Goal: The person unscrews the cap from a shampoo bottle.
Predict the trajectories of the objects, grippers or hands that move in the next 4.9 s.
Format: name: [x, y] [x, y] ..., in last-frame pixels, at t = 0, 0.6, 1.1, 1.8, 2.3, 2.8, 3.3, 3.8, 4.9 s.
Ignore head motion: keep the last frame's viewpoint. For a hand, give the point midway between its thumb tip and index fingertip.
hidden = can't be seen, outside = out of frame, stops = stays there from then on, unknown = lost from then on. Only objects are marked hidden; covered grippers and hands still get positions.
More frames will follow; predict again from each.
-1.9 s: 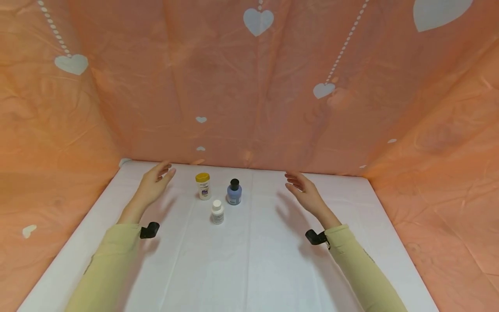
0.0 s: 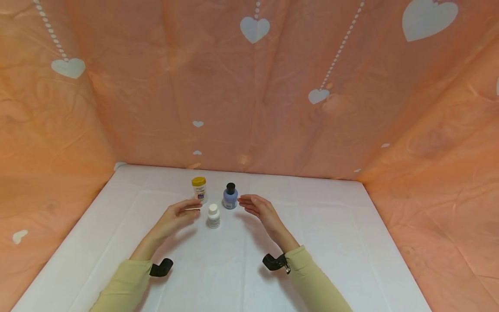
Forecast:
small white bottle: [213, 219] [213, 219] [214, 219] [213, 218] [216, 218] [222, 219] [232, 220] [238, 219] [243, 224]
white bottle cap: [213, 208] [213, 208] [213, 208] [213, 208] [217, 209] [225, 209] [236, 208] [245, 208] [252, 212]
left hand: [196, 208] [206, 215] [209, 217] [212, 217] [216, 218] [222, 218] [232, 217] [238, 217] [244, 222]
right hand: [243, 198] [233, 203] [221, 207] [212, 209] [214, 209] [222, 211] [232, 210] [242, 208] [246, 213]

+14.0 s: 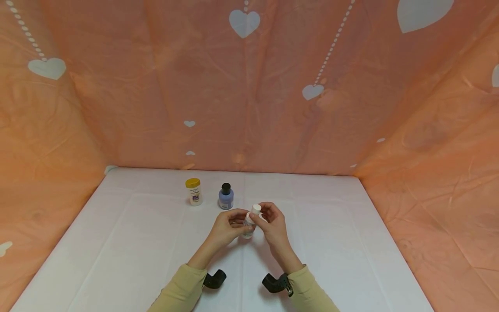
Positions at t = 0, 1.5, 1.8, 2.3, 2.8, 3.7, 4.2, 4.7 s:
small white bottle: [249, 224] [249, 224] [250, 225] [249, 223] [254, 218] [268, 205] [270, 202] [272, 196]
white bottle cap: [256, 209] [255, 208] [258, 206] [266, 202] [273, 204] [290, 202] [295, 199] [293, 196]
left hand: [248, 221] [247, 221] [248, 222] [248, 220] [253, 215] [266, 202] [269, 200] [272, 194]
right hand: [250, 211] [251, 210] [253, 208] [262, 202] [268, 204] [284, 202] [289, 199] [287, 198]

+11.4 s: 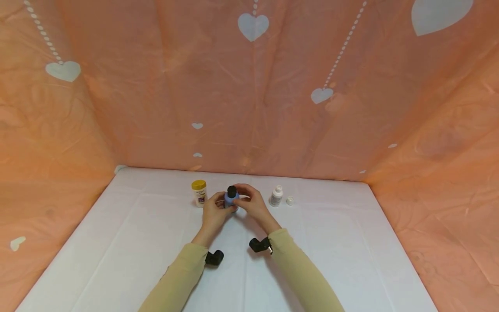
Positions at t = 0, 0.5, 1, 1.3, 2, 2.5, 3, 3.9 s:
blue bottle with black cap: [231, 199] [233, 201] [241, 206] [246, 211] [257, 219] stops
left hand: [229, 200] [233, 202] [240, 208] [245, 213] [256, 218] stops
right hand: [231, 193] [233, 194] [241, 199] [248, 204] [259, 207] stops

